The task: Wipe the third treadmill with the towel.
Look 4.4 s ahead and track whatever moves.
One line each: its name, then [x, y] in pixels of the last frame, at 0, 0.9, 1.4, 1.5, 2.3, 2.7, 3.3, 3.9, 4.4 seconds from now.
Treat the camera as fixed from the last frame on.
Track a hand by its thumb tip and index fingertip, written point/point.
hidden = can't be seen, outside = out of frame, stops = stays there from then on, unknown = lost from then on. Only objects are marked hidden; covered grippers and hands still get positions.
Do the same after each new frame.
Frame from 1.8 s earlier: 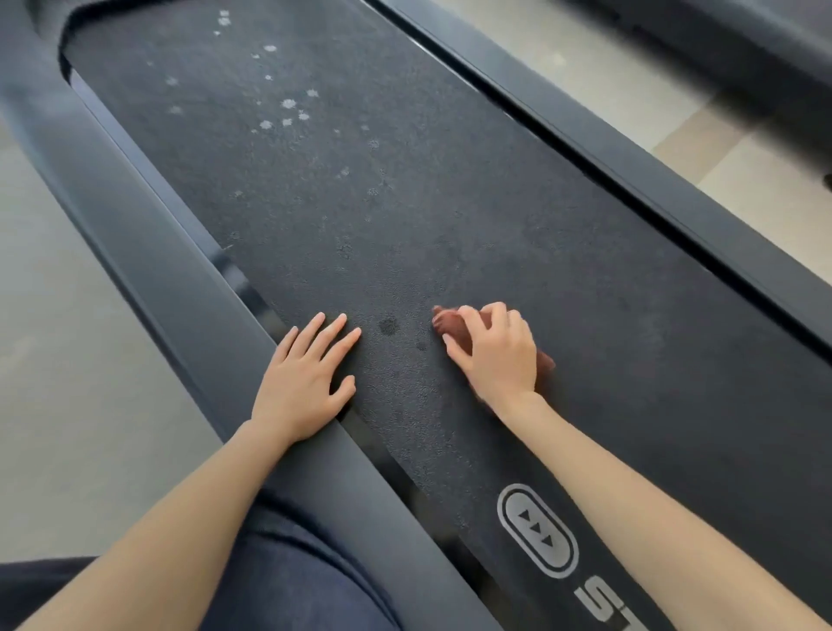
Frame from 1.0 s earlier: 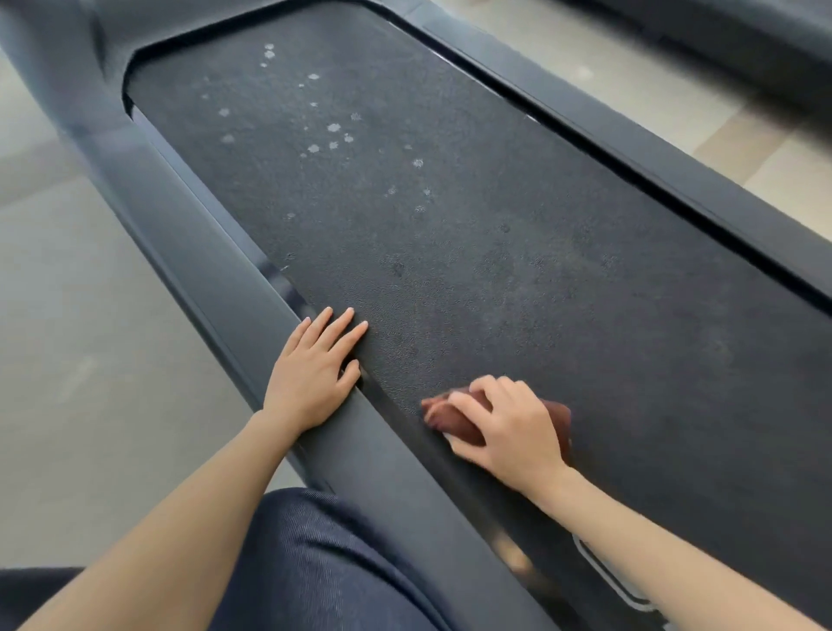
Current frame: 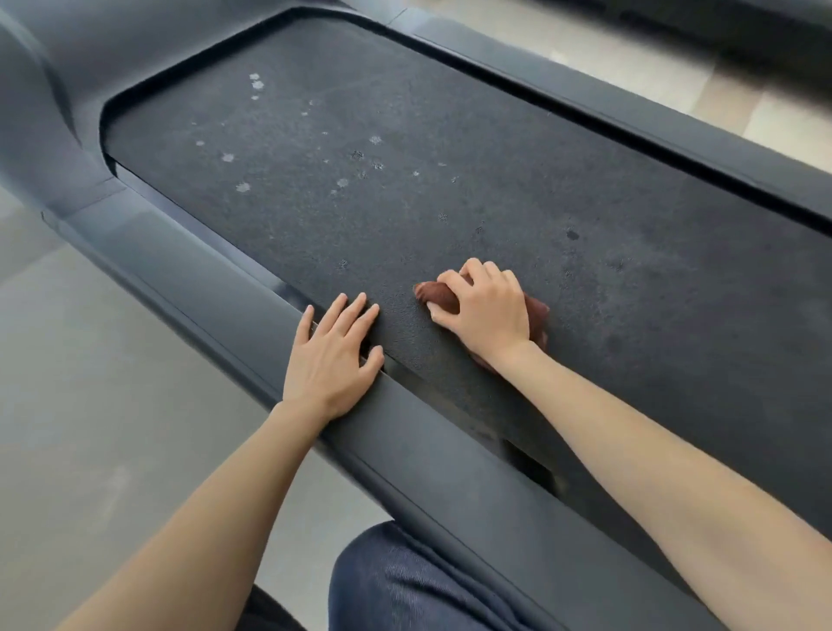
brown towel: [478, 315] [526, 257] [569, 262] [568, 233] [628, 271] [625, 237] [524, 213] [407, 261] [407, 319]
left hand: [377, 343]/[375, 301] [469, 293]/[469, 249] [532, 314]/[494, 276] [539, 314]/[499, 279] [536, 323]/[499, 288] [537, 324]/[502, 289] [314, 271]/[299, 242] [279, 276]/[286, 252] [277, 275]/[276, 243]
right hand: [434, 302]/[451, 287] [491, 237]/[509, 223] [535, 243]/[550, 232] [533, 217]/[547, 205] [593, 254]/[606, 240] [594, 212]/[615, 207] [493, 192]/[512, 181] [367, 256]/[376, 238] [374, 337]/[373, 310]

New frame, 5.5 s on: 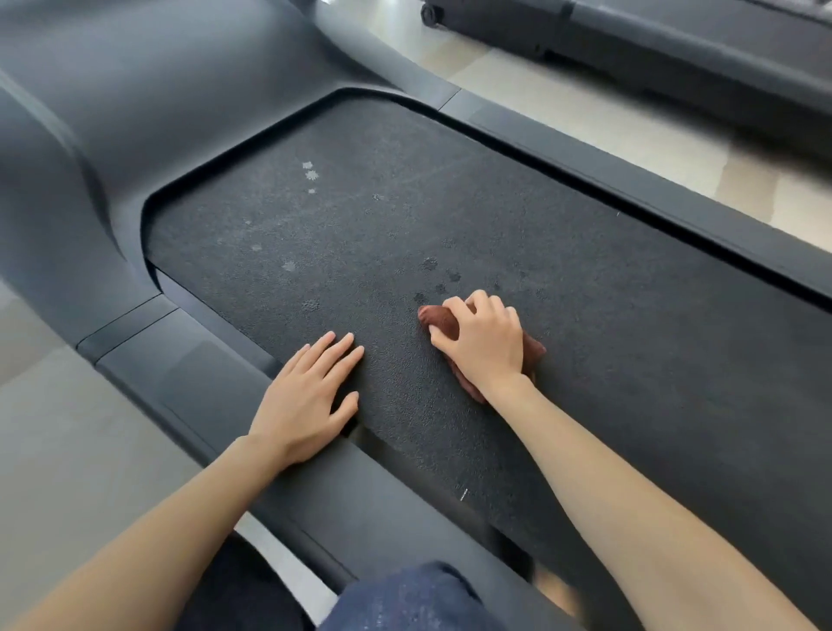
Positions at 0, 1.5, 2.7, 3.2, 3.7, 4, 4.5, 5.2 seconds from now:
brown towel: [477, 345] [396, 292] [287, 264] [259, 277] [243, 213] [335, 199] [280, 183] [275, 199]
left hand: [357, 391]/[363, 345] [326, 358]/[341, 342] [175, 286]/[178, 257] [172, 286]/[159, 252] [180, 266]/[163, 235] [194, 253]/[187, 229] [199, 259]/[190, 236] [197, 261]/[191, 240]
right hand: [434, 325]/[451, 310] [357, 287]/[368, 271] [243, 257]/[263, 244] [213, 272]/[229, 257] [195, 203]/[216, 189] [302, 193]/[316, 178] [239, 172]/[259, 162] [236, 185]/[254, 176]

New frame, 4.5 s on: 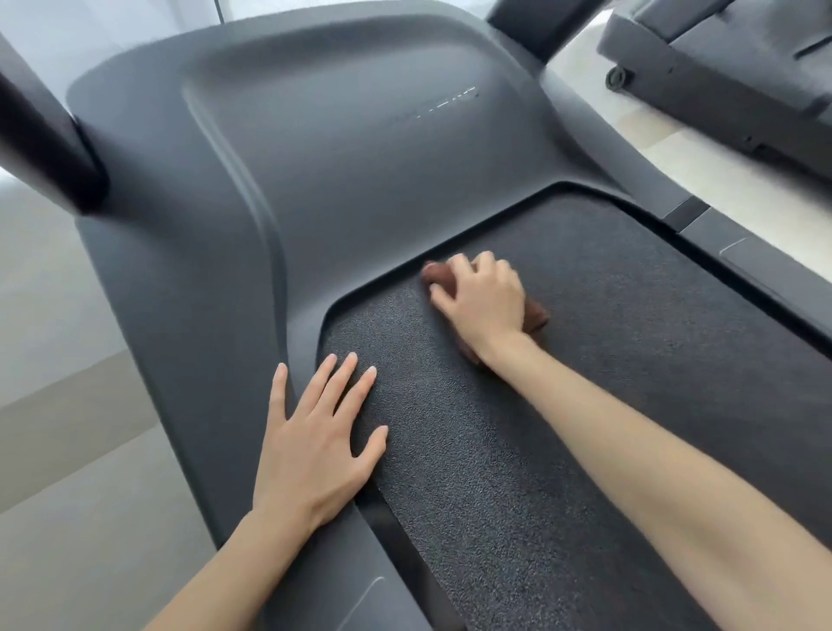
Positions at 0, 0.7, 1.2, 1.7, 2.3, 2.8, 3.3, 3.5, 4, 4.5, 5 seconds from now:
brown towel: [480, 307] [471, 329] [623, 375] [706, 518] outside outside [639, 607] [631, 529] [615, 502] outside hidden
left hand: [385, 425]/[369, 371] [381, 427]/[368, 376] [384, 427]/[370, 369] [395, 437]/[395, 387] [541, 571]/[555, 496] [543, 580]/[555, 496] [522, 530]/[510, 439] [525, 532]/[511, 441] [524, 522]/[515, 443] outside outside
right hand: [435, 286]/[459, 273] [430, 303]/[450, 292] [592, 334]/[621, 332] [664, 468]/[692, 452] outside outside [581, 553]/[604, 531] [571, 484]/[592, 464] [570, 460]/[600, 440] outside unknown

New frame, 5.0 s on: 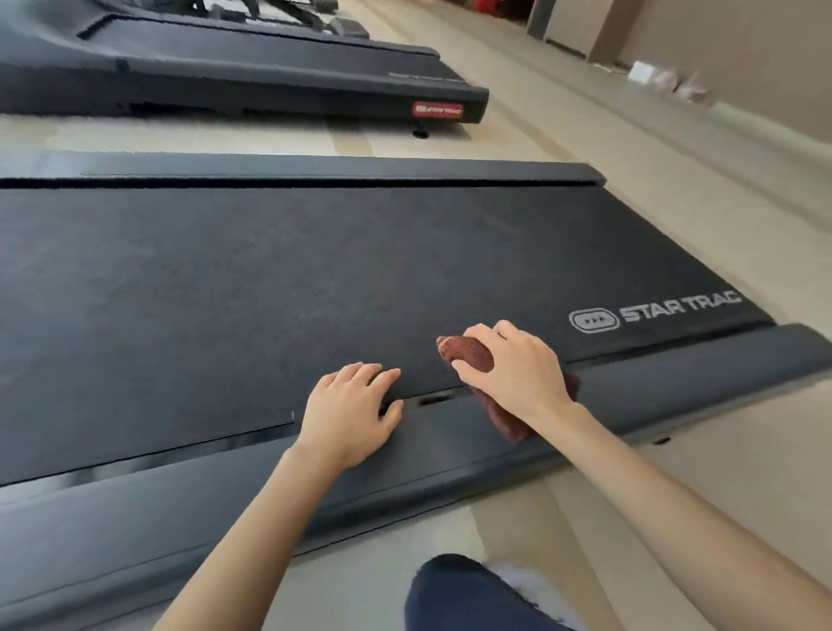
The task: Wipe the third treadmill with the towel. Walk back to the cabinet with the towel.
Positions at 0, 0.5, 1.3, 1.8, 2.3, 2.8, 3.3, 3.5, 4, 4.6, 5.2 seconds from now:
brown towel: [504, 383] [695, 432] outside hidden hidden hidden hidden outside outside outside outside
left hand: [401, 393]/[399, 359] [572, 406]/[574, 373] outside unknown
right hand: [456, 360]/[467, 343] [641, 397]/[658, 385] outside unknown

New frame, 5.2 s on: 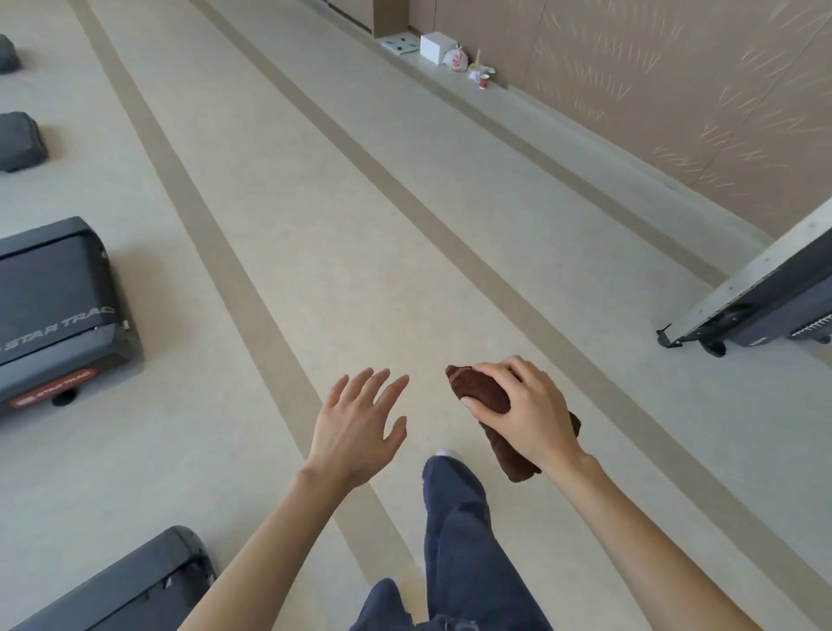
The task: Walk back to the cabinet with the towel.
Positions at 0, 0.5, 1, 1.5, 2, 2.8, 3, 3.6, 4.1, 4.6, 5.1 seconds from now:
brown towel: [508, 418] [508, 232] [474, 173] [416, 81] [418, 49] outside outside outside outside outside outside
left hand: [403, 416]/[403, 376] [437, 240]/[435, 216] [416, 197]/[414, 179] [369, 97]/[367, 83] [373, 66]/[371, 55] [360, 9]/[357, 3] outside outside outside outside outside
right hand: [468, 399]/[477, 373] [477, 224]/[483, 209] [449, 165]/[453, 159] [396, 74]/[401, 68] [399, 44]/[403, 42] outside outside outside outside outside outside

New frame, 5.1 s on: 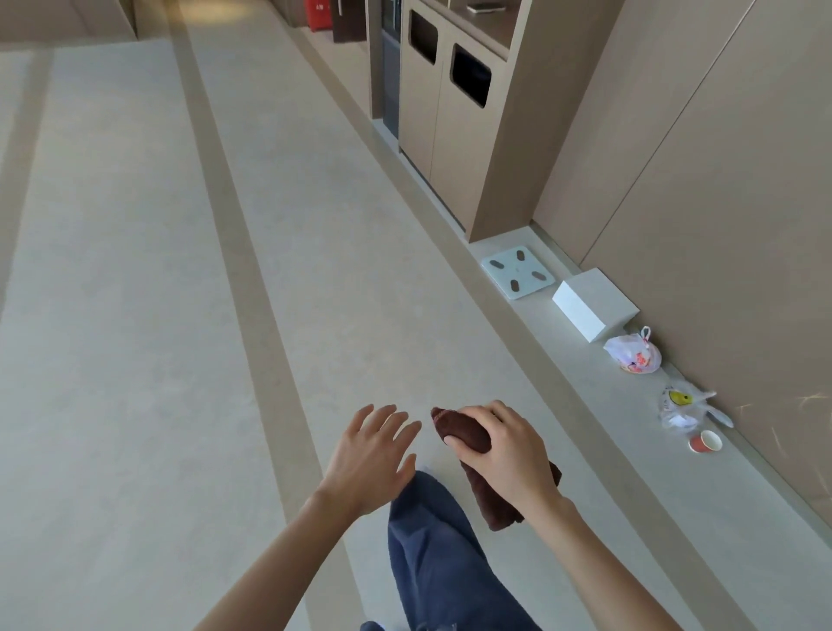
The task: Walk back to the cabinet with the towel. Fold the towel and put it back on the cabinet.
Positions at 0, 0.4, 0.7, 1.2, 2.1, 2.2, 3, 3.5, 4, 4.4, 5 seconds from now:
brown towel: [489, 463] [481, 275] [459, 236] [421, 125] [451, 50] [452, 48] [463, 23] [494, 18] [495, 22] [494, 17] [495, 8]
left hand: [409, 469]/[412, 434] [420, 299]/[420, 273] [405, 262]/[407, 243] [373, 142]/[375, 129] [412, 59]/[416, 49] [415, 56]/[419, 46] [437, 25]/[445, 16] [469, 19]/[477, 11] [470, 30]/[480, 25] [473, 21]/[484, 15] [481, 18]/[493, 7]
right hand: [448, 437]/[459, 416] [450, 261]/[458, 251] [433, 224]/[440, 218] [402, 114]/[413, 110] [438, 38]/[446, 39] [440, 37]/[449, 38] [459, 12]/[468, 15] [490, 8]/[498, 10] [497, 22]/[506, 16] [490, 25]/[500, 17] [499, 9]/[502, 7]

